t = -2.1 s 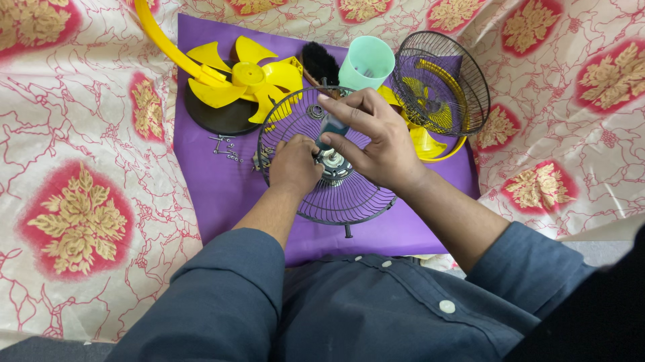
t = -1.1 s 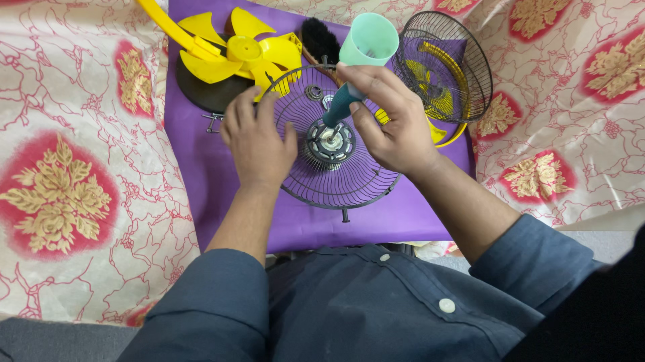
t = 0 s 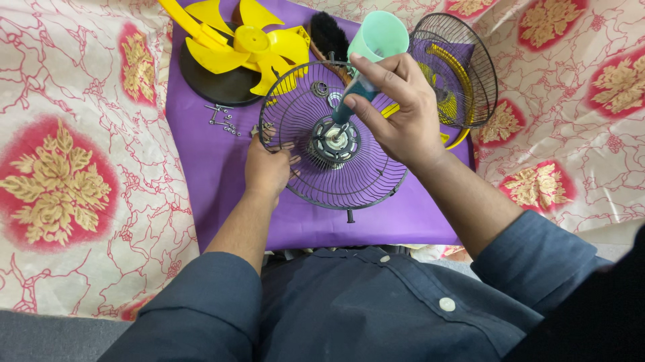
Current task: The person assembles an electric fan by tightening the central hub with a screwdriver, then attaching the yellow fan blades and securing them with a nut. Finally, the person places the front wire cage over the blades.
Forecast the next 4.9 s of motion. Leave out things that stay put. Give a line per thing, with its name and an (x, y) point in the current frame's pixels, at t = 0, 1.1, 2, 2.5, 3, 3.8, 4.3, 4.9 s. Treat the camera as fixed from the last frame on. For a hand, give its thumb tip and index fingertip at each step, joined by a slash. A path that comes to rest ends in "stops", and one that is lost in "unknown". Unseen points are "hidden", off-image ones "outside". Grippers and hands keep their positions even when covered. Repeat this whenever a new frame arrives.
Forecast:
teal-handled screwdriver: (349, 106) (351, 108) (360, 98) (356, 93) (355, 95) (354, 102) (355, 103) (348, 108)
left hand: (285, 154)/(280, 131) (310, 131)/(298, 96) (332, 150)/(331, 125) (332, 150)/(328, 125) (333, 151)/(329, 128) (323, 142)/(326, 130) (322, 140)/(324, 134) (321, 141)/(324, 135)
right hand: (348, 102)/(352, 56) (348, 110)/(351, 68) (365, 99)/(360, 51) (360, 100)/(354, 53) (361, 104)/(352, 55) (351, 106)/(352, 60) (358, 105)/(351, 65) (341, 114)/(344, 65)

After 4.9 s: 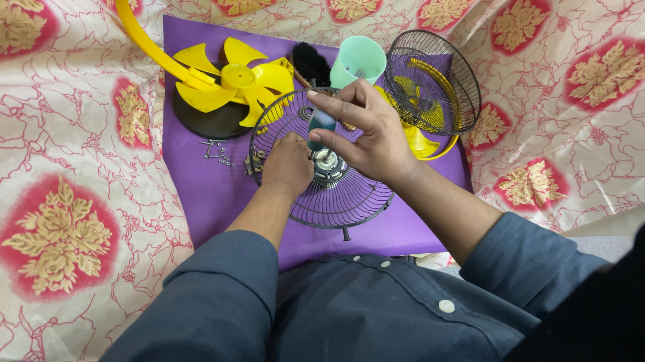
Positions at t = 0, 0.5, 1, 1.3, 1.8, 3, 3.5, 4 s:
teal-handled screwdriver: (319, 133) (365, 112) (393, 118) (400, 117) (401, 115) (421, 162) (383, 178) (374, 163)
black wire fan cage with motor hub: (324, 161) (324, 162) (327, 156) (329, 154) (320, 148) (322, 148) (321, 147) (315, 146)
left hand: (306, 161)/(309, 155) (273, 149)/(247, 134) (266, 146)/(276, 158) (268, 147)/(279, 158) (258, 147)/(269, 155) (332, 150)/(333, 139) (333, 154)/(333, 137) (334, 161)/(328, 137)
right hand: (315, 138)/(311, 93) (380, 96)/(400, 66) (432, 99)/(424, 111) (440, 102)/(429, 115) (445, 106)/(429, 120) (433, 166)/(418, 164) (390, 185)/(387, 185) (381, 181)/(384, 158)

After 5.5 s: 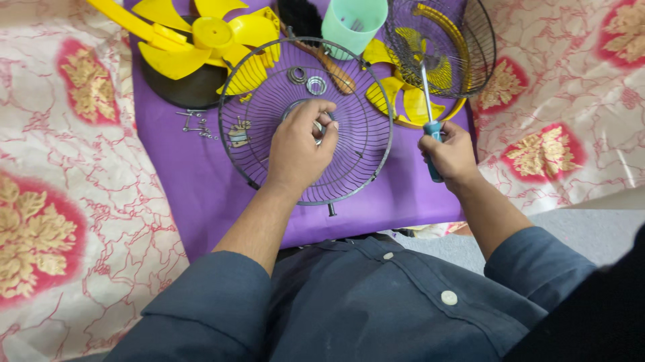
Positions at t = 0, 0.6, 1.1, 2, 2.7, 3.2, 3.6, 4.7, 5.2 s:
teal-handled screwdriver: (432, 129) (369, 79) (419, 103) (388, 139) stops
smudged yellow five-blade fan propeller: (403, 80) (403, 80) (403, 80) (403, 80) (413, 80) (412, 79) (432, 88) (514, 117) (417, 96)
yellow five-blade fan propeller: (212, 34) (212, 34) (212, 34) (215, 32) (203, 10) (229, 33) stops
black wire front fan cage: (441, 43) (441, 43) (441, 43) (441, 43) (441, 43) (454, 41) (462, 35) (440, 57) (440, 57)
left hand: (334, 127)/(332, 108) (339, 118)/(338, 99) (160, 120)/(176, 131) (172, 68)/(182, 72) (149, 49)/(161, 46) (186, 74)/(146, 70) (255, 77)/(234, 52) (459, 148)/(467, 100) (383, 132)/(385, 93)
right hand: (420, 139)/(424, 132) (346, 108)/(352, 96) (428, 91)/(401, 107) (391, 124)/(398, 123) (424, 119)/(432, 122) (446, 111)/(445, 115) (478, 106)/(478, 91) (523, 35)/(508, 73) (474, 32)/(452, 44)

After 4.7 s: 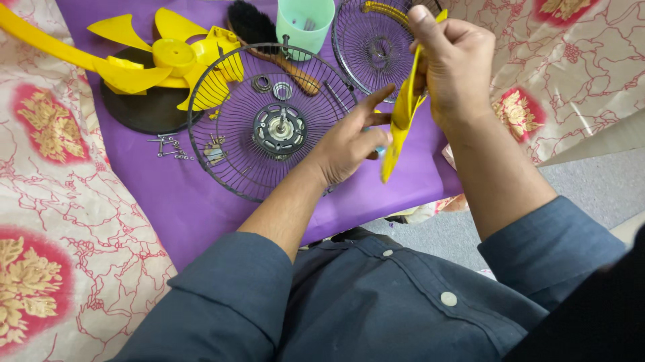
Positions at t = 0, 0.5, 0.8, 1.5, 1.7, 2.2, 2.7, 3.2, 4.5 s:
black wire fan cage with motor hub: (277, 127) (277, 127) (277, 127) (277, 127) (277, 127) (241, 140) stops
smudged yellow five-blade fan propeller: (408, 101) (317, 91) (274, 104) (298, 81) (327, 71) (253, 122) (230, 142) (237, 130) (254, 110)
left hand: (389, 137)/(391, 85) (313, 135)/(307, 96) (277, 138)/(270, 95) (258, 129)/(261, 104) (235, 134)/(229, 117) (238, 125)/(244, 118) (179, 122)/(211, 123) (185, 128)/(200, 115) (157, 100)/(164, 96)
right hand: (419, 12)/(419, 52) (374, 18)/(360, 34) (295, 120)/(293, 90) (313, 79)/(307, 74) (352, 63)/(334, 70) (272, 143)/(280, 97) (265, 160)/(245, 107) (284, 138)/(263, 89) (325, 104)/(322, 84)

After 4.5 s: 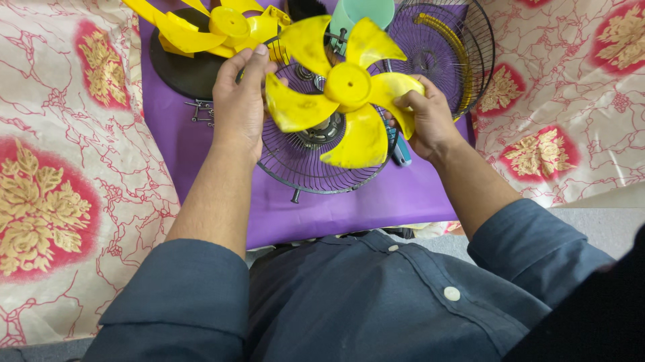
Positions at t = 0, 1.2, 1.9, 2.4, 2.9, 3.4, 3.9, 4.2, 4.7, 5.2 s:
smudged yellow five-blade fan propeller: (348, 85) (329, 103) (325, 103) (325, 100) (324, 103) (325, 105) (323, 104) (321, 106) stops
left hand: (260, 54)/(259, 53) (276, 115)/(273, 107) (286, 89)/(273, 99) (285, 87)/(274, 96) (286, 89)/(273, 96) (289, 96)/(275, 98) (287, 95)/(264, 85) (286, 95)/(268, 88) (263, 94)/(221, 71) (238, 93)/(249, 97)
right hand: (401, 99)/(401, 80) (378, 103)/(381, 84) (373, 109)/(378, 90) (372, 108)/(377, 90) (370, 113)/(368, 87) (365, 111)/(369, 85) (326, 129)/(332, 93) (325, 132)/(330, 99) (324, 134)/(328, 96) (323, 142)/(319, 102)

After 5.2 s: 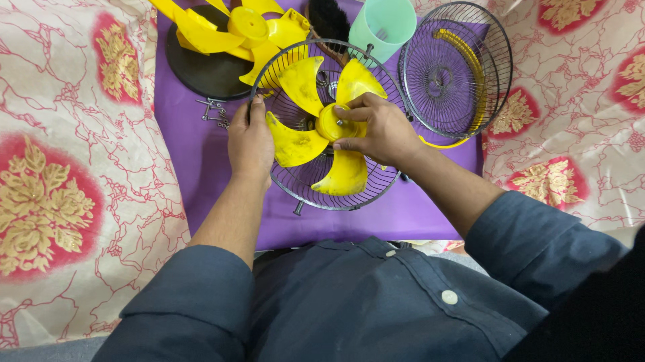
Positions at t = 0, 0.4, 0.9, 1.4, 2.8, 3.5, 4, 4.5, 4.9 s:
left hand: (257, 100)/(266, 104) (263, 106)/(267, 107) (335, 138)/(320, 90) (338, 137)/(334, 101) (342, 143)/(334, 104) (339, 143)/(336, 102) (341, 146)/(341, 99) (340, 145)/(343, 104) (322, 141)/(311, 101)
right hand: (336, 152)/(335, 113) (336, 149)/(336, 112) (342, 130)/(340, 119) (345, 123)/(347, 118) (341, 125)/(346, 120) (341, 127)/(345, 122) (341, 129)/(349, 126) (343, 128)/(349, 124) (430, 107)/(431, 107)

